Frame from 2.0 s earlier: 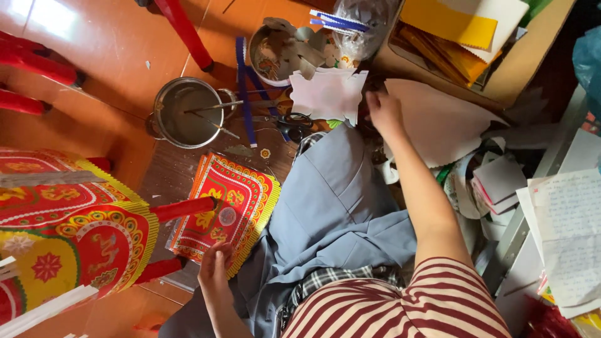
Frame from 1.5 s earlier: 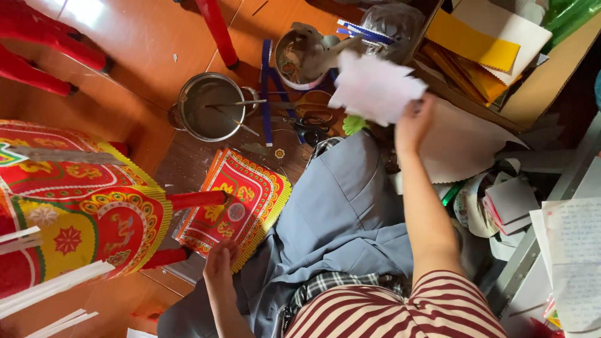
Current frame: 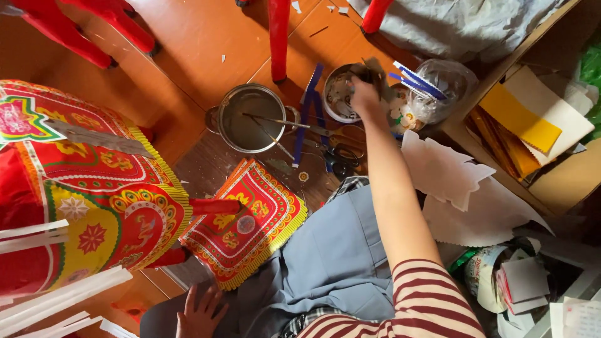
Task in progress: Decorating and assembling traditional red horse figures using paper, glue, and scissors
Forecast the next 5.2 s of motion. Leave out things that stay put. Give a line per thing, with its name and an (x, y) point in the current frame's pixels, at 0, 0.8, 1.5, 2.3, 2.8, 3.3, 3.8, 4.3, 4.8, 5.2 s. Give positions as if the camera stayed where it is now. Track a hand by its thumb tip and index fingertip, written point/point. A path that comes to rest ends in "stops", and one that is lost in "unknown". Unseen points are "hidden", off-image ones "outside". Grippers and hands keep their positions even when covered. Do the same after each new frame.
paper horse eye: hidden hidden hidden hidden hidden hidden hidden hidden (215, 316) outside
paper horse eye: hidden hidden hidden hidden hidden (282, 189) (267, 237) (252, 260) (217, 287) outside
beige cardboard template pieces: (372, 75) (367, 71) (379, 66) (377, 62) (380, 94) stops
left hand: (179, 312)/(195, 284) (178, 308)/(194, 281) (178, 306)/(193, 281) (198, 306)/(206, 286) (193, 320)/(201, 293) (232, 277)/(238, 273) (252, 241)/(248, 234) (231, 256)/(227, 251) (202, 313)/(199, 308) outside
right hand: (355, 94)/(349, 79) (354, 99)/(350, 96) (350, 100)/(349, 97) (353, 79)/(354, 86) (318, 172)/(318, 176) (283, 190)/(293, 193) (271, 237)/(266, 234) (260, 258)/(246, 258) (218, 287)/(213, 288) outside

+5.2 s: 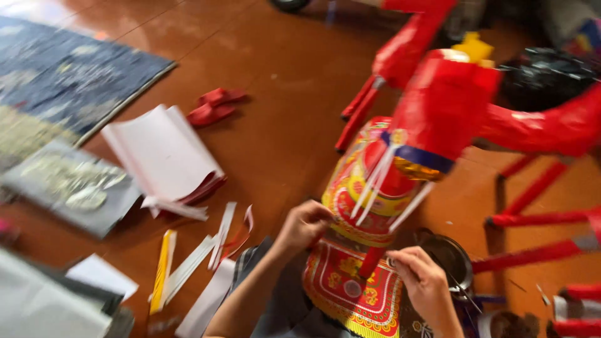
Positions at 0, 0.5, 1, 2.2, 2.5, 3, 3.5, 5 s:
decorated red paper horse: (385, 174) (385, 174) (385, 174) (385, 174) (385, 174) (385, 174) (385, 174) (348, 206)
paper horse eye: (369, 234) (407, 118) (410, 107) (416, 111) (416, 108) (416, 108) (416, 108) hidden
paper horse eye: (391, 262) (481, 175) (471, 131) (479, 130) (483, 130) (483, 129) (483, 129) hidden
left hand: (332, 225)/(334, 220) (408, 115)/(404, 111) (419, 103)/(407, 101) (408, 112)/(423, 94) (384, 127)/(404, 114) (381, 168)/(403, 145) (378, 159)/(386, 140) (321, 236)/(316, 219)
right hand: (395, 265)/(390, 257) (491, 167)/(496, 166) (479, 134)/(490, 136) (485, 134)/(494, 121) (487, 150)/(487, 138) (467, 185)/(471, 163) (469, 181)/(475, 165) (360, 268)/(366, 254)

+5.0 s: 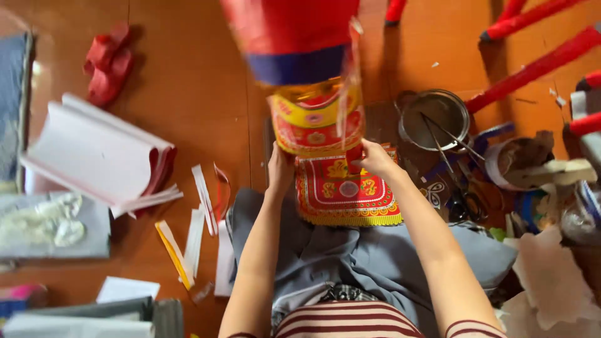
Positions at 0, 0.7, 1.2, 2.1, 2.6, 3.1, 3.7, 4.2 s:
left hand: (297, 155)/(283, 141) (295, 156)/(284, 141) (298, 159)/(286, 145) (178, 245)/(172, 245) (186, 333)/(186, 322) outside (201, 315)/(203, 306) (196, 329)/(197, 317)
right hand: (350, 167)/(350, 150) (358, 161)/(359, 148) (356, 159)/(359, 141) (382, 184)/(385, 184) (387, 187)/(388, 193) stops

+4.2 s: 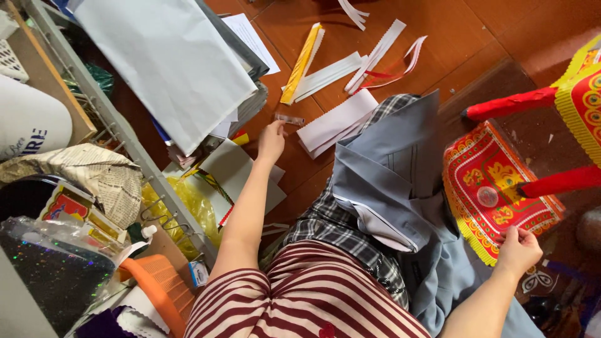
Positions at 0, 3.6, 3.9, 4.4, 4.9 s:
folded white paper sheet: hidden (556, 294) (488, 223) (448, 206) (446, 205)
right hand: (513, 224)/(512, 228) (502, 275)/(493, 269) (553, 264)/outside (484, 234)/(491, 230) (490, 229)/(498, 226)

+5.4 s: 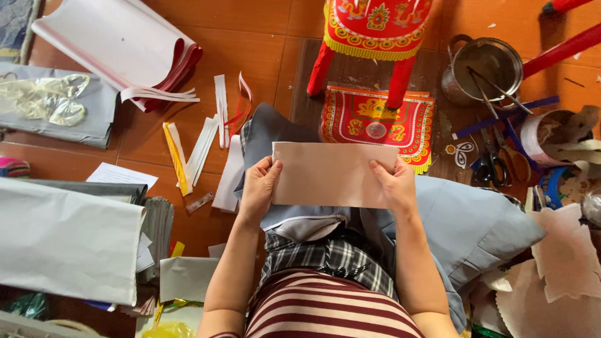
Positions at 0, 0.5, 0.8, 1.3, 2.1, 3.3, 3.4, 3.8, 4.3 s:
folded white paper sheet: (332, 175) (335, 174) (336, 172) (333, 173) (327, 176) (320, 188) (321, 188) (321, 188) (335, 132)
left hand: (282, 160)/(286, 157) (280, 152)/(280, 150) (280, 150)/(280, 148) (272, 146)/(274, 142) (279, 163)/(280, 160) (269, 169)/(269, 169) (269, 170)/(270, 170) (270, 167)/(271, 168) (282, 168)/(285, 139)
right hand: (371, 161)/(377, 155) (376, 162)/(381, 156) (381, 162)/(385, 157) (379, 163)/(383, 158) (373, 165)/(374, 157) (360, 181)/(361, 170) (361, 181)/(361, 171) (361, 178)/(362, 169) (374, 157)/(379, 151)

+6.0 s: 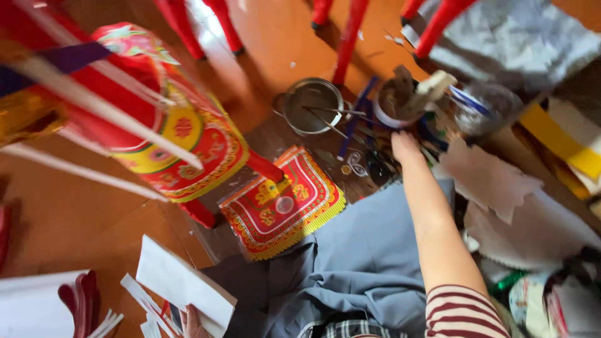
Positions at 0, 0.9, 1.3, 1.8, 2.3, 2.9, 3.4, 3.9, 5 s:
folded white paper sheet: (186, 284) outside outside outside outside outside outside outside outside
brown-handled scissors: hidden (309, 336) outside outside outside outside outside outside outside
left hand: (193, 327)/(184, 319) outside outside outside outside outside outside outside outside
right hand: (395, 140)/(395, 137) (327, 328)/(304, 293) outside outside outside outside outside outside outside

